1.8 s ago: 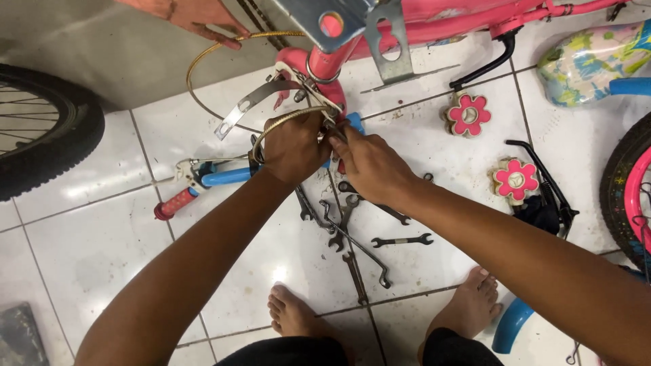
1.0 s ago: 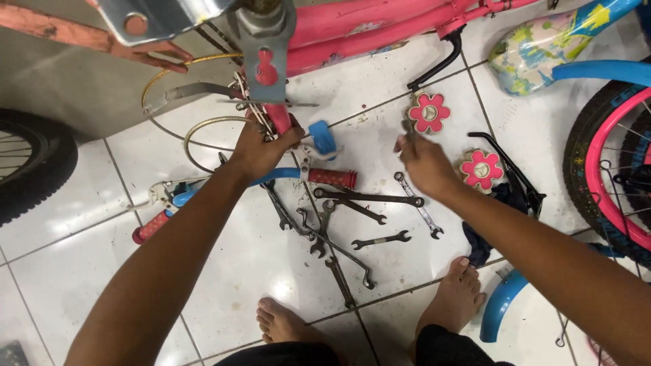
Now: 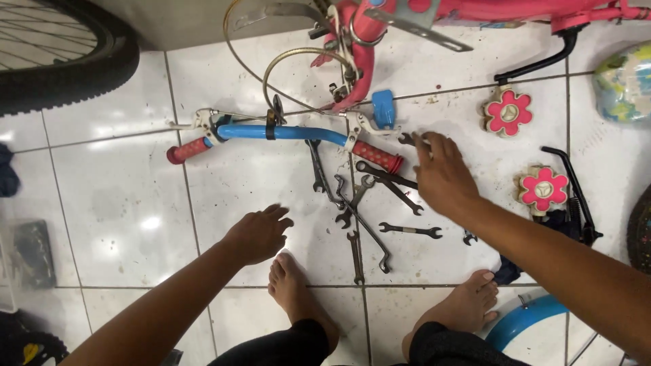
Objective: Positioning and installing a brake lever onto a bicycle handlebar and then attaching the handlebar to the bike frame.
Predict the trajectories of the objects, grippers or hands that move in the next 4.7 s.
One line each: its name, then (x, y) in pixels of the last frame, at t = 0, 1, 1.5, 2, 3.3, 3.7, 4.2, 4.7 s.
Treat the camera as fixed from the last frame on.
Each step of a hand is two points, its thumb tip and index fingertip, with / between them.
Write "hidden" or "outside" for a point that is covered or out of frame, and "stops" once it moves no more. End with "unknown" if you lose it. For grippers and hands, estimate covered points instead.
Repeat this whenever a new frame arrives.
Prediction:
blue handlebar with red grips and brake levers: (277, 132) (289, 136) (263, 216) (293, 159) (377, 42) outside outside outside
small open-end wrench: (422, 144) (439, 153) stops
left hand: (280, 238)/(286, 225) (265, 144)/(258, 129) (235, 225)/(231, 214) (211, 161)/(213, 167) (102, 112)/outside outside unknown
right hand: (418, 164)/(416, 136) (400, 201)/(389, 176) (308, 266)/(296, 203) (356, 279)/(365, 258) (424, 147)/(393, 210) (519, 23)/(509, 138) outside/(496, 115) (483, 0)/(486, 98)

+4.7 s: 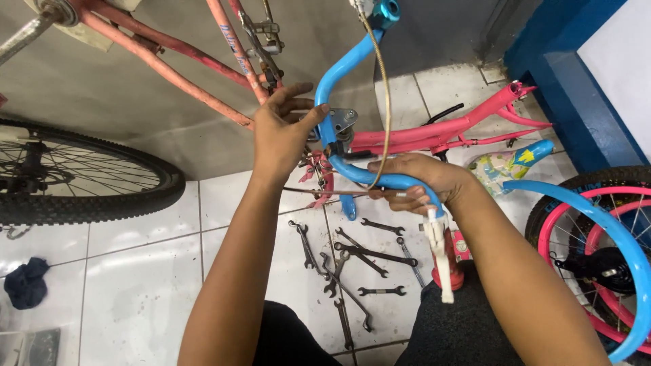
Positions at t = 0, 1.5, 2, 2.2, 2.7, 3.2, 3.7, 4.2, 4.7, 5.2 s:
blue handlebar with red grips and brake levers: (334, 153) (315, 159) (312, 151) (313, 150) (320, 145) (328, 141) (346, 142) (342, 147) (333, 138) (326, 149)
left hand: (325, 107)/(307, 88) (316, 116)/(303, 90) (312, 101)/(296, 83) (311, 99)/(295, 84) (307, 99)/(283, 88) (297, 183)/(291, 156) (315, 195)/(316, 188) (328, 182)/(335, 180) (331, 174)/(338, 173) (335, 176)/(337, 179)
right hand: (374, 159)/(386, 191) (369, 184)/(360, 196) (364, 171)/(357, 187) (376, 163)/(361, 179) (389, 156)/(376, 163) (399, 153)/(378, 162) (428, 190)/(420, 180) (432, 221)/(435, 201) (429, 224)/(422, 189) (426, 227)/(428, 187)

